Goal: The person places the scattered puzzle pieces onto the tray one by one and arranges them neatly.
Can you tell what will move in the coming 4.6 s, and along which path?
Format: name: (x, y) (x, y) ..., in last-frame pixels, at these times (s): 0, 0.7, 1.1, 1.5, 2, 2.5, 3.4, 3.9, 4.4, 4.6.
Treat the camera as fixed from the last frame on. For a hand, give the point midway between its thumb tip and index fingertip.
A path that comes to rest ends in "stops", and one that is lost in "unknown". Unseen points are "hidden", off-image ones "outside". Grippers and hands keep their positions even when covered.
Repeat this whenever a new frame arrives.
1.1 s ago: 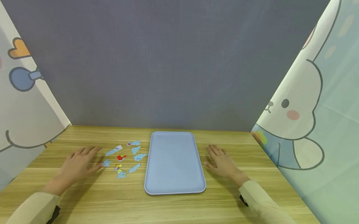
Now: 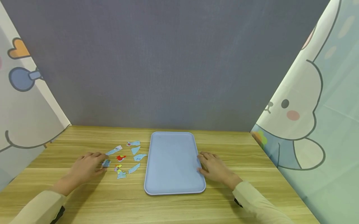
small blue jagged puzzle piece: (106, 164) (106, 164) (106, 164) (107, 163) (106, 163) (106, 162) (112, 160) (121, 158) (131, 157) (135, 156)
left hand: (103, 168) (105, 167) (105, 167) (105, 167) (105, 166) (106, 166) (112, 164) (121, 162) (132, 162) (136, 161)

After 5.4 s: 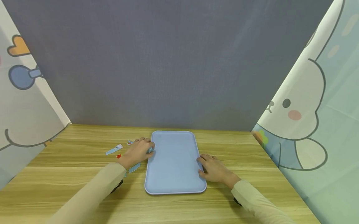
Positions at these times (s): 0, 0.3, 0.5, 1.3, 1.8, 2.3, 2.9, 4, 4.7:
small blue jagged puzzle piece: (151, 149) (154, 147) (156, 145) (160, 141) stops
left hand: (151, 153) (155, 150) (157, 148) (161, 143) (160, 142) (160, 141) (159, 144) (148, 152) (139, 160)

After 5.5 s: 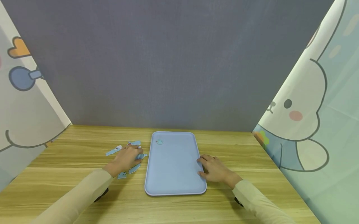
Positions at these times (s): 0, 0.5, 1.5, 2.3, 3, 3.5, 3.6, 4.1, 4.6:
blue puzzle piece with dark marking: (141, 156) (141, 156) (143, 150) (150, 145) (159, 143) (164, 140) (165, 139) (170, 139) (175, 138)
left hand: (139, 161) (139, 162) (142, 153) (149, 149) (159, 147) (165, 143) (166, 142) (171, 142) (176, 141)

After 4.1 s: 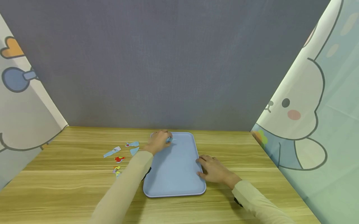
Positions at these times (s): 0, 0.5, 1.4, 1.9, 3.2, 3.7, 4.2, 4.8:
blue puzzle piece with dark marking: (169, 139) (174, 139) (176, 140) (176, 140) hidden (175, 142) stops
left hand: (170, 143) (175, 141) (176, 143) (176, 142) (176, 140) (171, 143) (161, 147) (150, 150)

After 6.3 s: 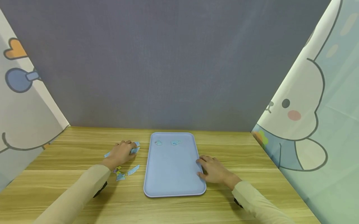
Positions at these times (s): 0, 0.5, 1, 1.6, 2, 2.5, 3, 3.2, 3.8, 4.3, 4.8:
blue triangular puzzle piece: (135, 151) (135, 151) (135, 150) (138, 148) (141, 148) (148, 149) (154, 151) (156, 151) stops
left hand: (133, 154) (133, 154) (133, 155) (136, 151) (140, 152) (146, 153) (153, 156) stops

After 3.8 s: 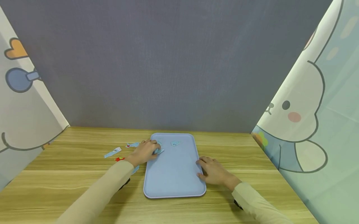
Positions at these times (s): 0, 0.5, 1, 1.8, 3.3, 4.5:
left hand: (157, 155) (156, 156) (155, 157) (146, 162) (131, 174) (131, 174)

